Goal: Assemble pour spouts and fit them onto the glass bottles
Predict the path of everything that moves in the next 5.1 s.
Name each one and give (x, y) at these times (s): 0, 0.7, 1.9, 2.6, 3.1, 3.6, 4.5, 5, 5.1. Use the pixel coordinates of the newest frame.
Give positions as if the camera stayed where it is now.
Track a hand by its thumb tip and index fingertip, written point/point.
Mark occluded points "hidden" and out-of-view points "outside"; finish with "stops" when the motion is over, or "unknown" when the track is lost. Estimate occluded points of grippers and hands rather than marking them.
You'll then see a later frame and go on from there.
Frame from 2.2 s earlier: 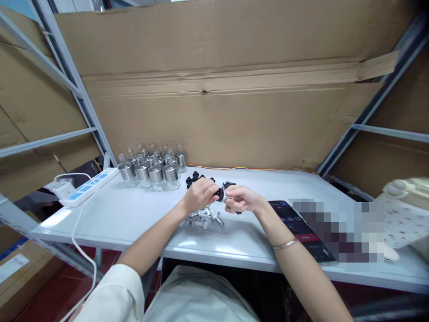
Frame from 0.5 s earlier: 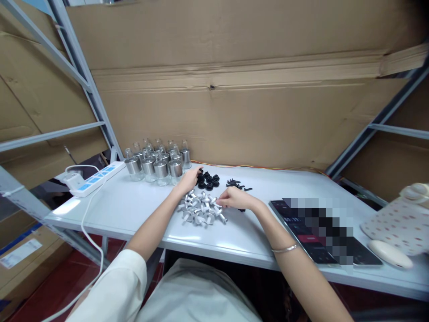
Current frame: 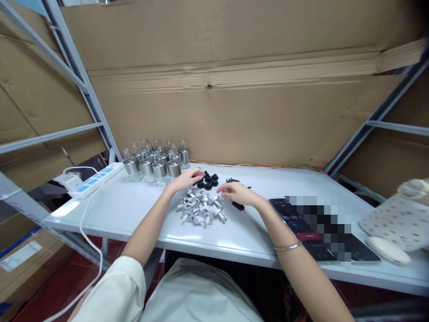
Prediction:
left hand: (201, 177)/(204, 177) (189, 218)/(198, 184) (195, 219)/(198, 189) (176, 206)/(181, 207) (232, 248)/(232, 258) (225, 251)/(226, 262) (203, 223)/(210, 234) (210, 219)/(218, 217) (211, 220)/(220, 214)
right hand: (222, 194)/(217, 195) (200, 218)/(211, 189) (207, 223)/(223, 193) (248, 247)/(242, 254) (248, 244)/(244, 252) (224, 217)/(223, 219) (217, 224)/(218, 222) (220, 219)/(220, 225) (225, 215)/(225, 223)

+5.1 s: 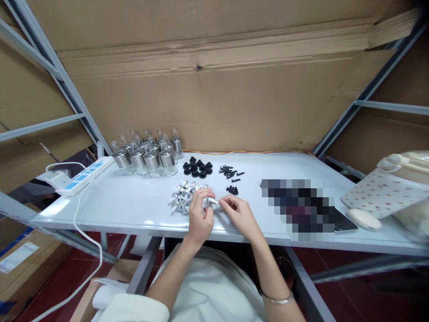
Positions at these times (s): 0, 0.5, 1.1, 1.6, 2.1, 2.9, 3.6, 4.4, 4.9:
silver metal pour spout: (212, 203) (227, 202) (224, 198) (222, 198) (223, 199) (225, 202) stops
left hand: (206, 207)/(214, 200) (229, 212)/(227, 200) (226, 210)/(227, 201) (222, 208)/(225, 199) (223, 209)/(227, 199) (227, 213)/(228, 205) (227, 213)/(225, 199) (228, 215)/(227, 196) (230, 214)/(226, 195)
right hand: (219, 201)/(220, 208) (234, 193)/(232, 204) (226, 197)/(226, 199) (244, 196)/(240, 187) (240, 199)/(239, 198) (233, 195)/(234, 193) (233, 197)/(233, 194) (232, 198)/(235, 199) (232, 198)/(233, 195)

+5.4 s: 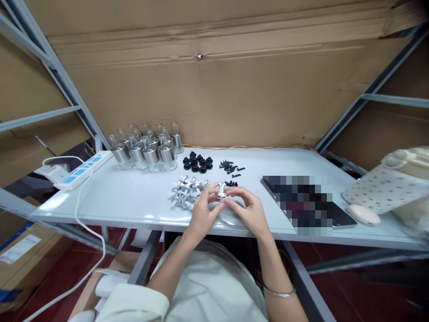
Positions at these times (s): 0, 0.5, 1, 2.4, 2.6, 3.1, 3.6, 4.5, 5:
silver metal pour spout: (221, 191) (222, 196) (225, 193) (221, 193) (225, 194) (223, 194) (227, 200) (224, 200) (219, 194)
black spout flip lever: (236, 175) (236, 175) (236, 175) (231, 193) (229, 196) (228, 185) (231, 190) (226, 190) (221, 185)
left hand: (225, 202)/(220, 194) (226, 204)/(222, 193) (226, 203)/(224, 192) (220, 201)/(226, 190) (222, 202)/(229, 194) (223, 201)/(227, 196) (224, 207)/(224, 186) (225, 207)/(226, 187) (218, 201)/(217, 183)
right hand: (225, 199)/(226, 196) (226, 199)/(222, 193) (227, 199)/(226, 193) (235, 191)/(240, 195) (231, 194)/(235, 196) (234, 188)/(234, 186) (232, 190)/(231, 187) (229, 193)/(225, 188) (219, 202)/(220, 185)

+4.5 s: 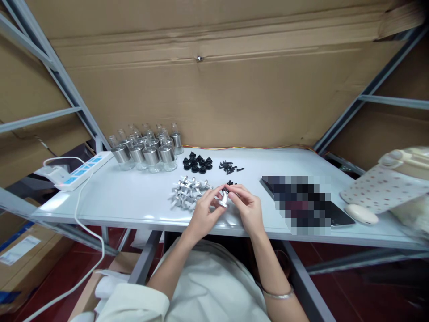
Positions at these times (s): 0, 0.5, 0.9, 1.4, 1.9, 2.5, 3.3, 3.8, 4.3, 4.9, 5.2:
silver metal pour spout: (224, 199) (218, 194) (219, 194) (218, 194) (225, 190) (224, 192) (233, 191) (234, 190) (237, 191) stops
black spout flip lever: (225, 190) (220, 185) (221, 186) (219, 186) (223, 180) (223, 180) (230, 179) (230, 180) (232, 180) (241, 186) (242, 185)
black rubber stopper: hidden hidden hidden hidden hidden hidden hidden (193, 156) (208, 162) (221, 193) (221, 194)
left hand: (225, 206)/(226, 187) (218, 201)/(216, 183) (218, 201)/(217, 184) (219, 199)/(217, 184) (223, 202)/(225, 190) (222, 201)/(224, 193) (194, 162)/(200, 157) (194, 160)/(195, 157) (206, 162)/(208, 159) (221, 197)/(216, 192) (223, 200)/(216, 192)
right hand: (228, 193)/(225, 188) (219, 201)/(220, 184) (220, 201)/(220, 185) (221, 199)/(220, 187) (229, 194)/(228, 185) (223, 199)/(224, 192) (233, 193)/(229, 192) (234, 193)/(230, 194) (236, 193)/(233, 193) (237, 191)/(247, 193) (238, 189)/(240, 183)

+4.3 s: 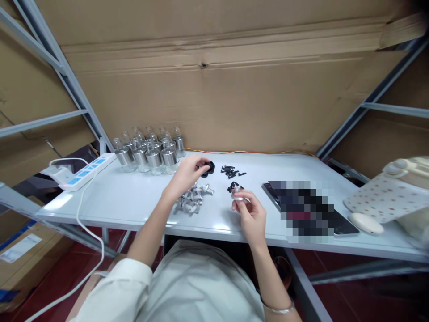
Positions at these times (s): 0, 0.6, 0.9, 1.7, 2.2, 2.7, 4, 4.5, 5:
silver metal pour spout: (238, 196) (241, 198) (240, 196) (241, 197) (238, 198) (230, 195) (228, 194) hidden hidden
black spout flip lever: (234, 185) (242, 191) (243, 191) (252, 192) (248, 196) hidden hidden hidden hidden
black rubber stopper: (210, 166) (222, 198) (222, 199) (226, 201) (227, 201) (223, 197) stops
left hand: (208, 167)/(210, 163) (222, 202)/(218, 196) (225, 205)/(218, 197) (227, 205)/(221, 202) (228, 209)/(222, 200) (223, 205)/(218, 197) (222, 204)/(223, 195) stops
right hand: (238, 198)/(234, 198) (239, 197)/(249, 199) (239, 195)/(241, 188) (247, 195)/(241, 192) (242, 196)/(242, 194) (232, 199)/(231, 190) (225, 202)/(226, 190) (226, 204)/(226, 195) (226, 203)/(223, 192)

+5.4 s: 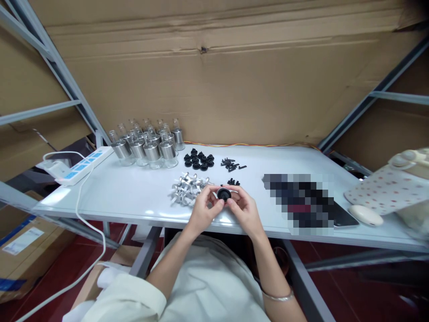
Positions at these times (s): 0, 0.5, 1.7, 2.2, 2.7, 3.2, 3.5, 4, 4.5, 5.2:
silver metal pour spout: hidden hidden (224, 197) (226, 191) (222, 189) (223, 190) (222, 189) (225, 189) (225, 189) (229, 187)
black spout flip lever: hidden hidden hidden (221, 183) (216, 183) (216, 181) (216, 179) (221, 179) (221, 178) (228, 176)
left hand: (224, 200)/(222, 193) (226, 203)/(222, 199) (224, 209)/(222, 201) (224, 202)/(229, 189) (222, 201)/(226, 187) (223, 200)/(227, 187) (221, 200)/(226, 185) (221, 200)/(223, 190) (211, 195)/(214, 191) (170, 135)/(168, 134)
right hand: (226, 198)/(223, 189) (224, 203)/(226, 198) (224, 205)/(229, 200) (229, 201)/(231, 192) (225, 199)/(225, 188) (225, 200)/(228, 190) (224, 200)/(228, 190) (224, 199)/(228, 189) (226, 197)/(224, 192) (229, 195)/(229, 189)

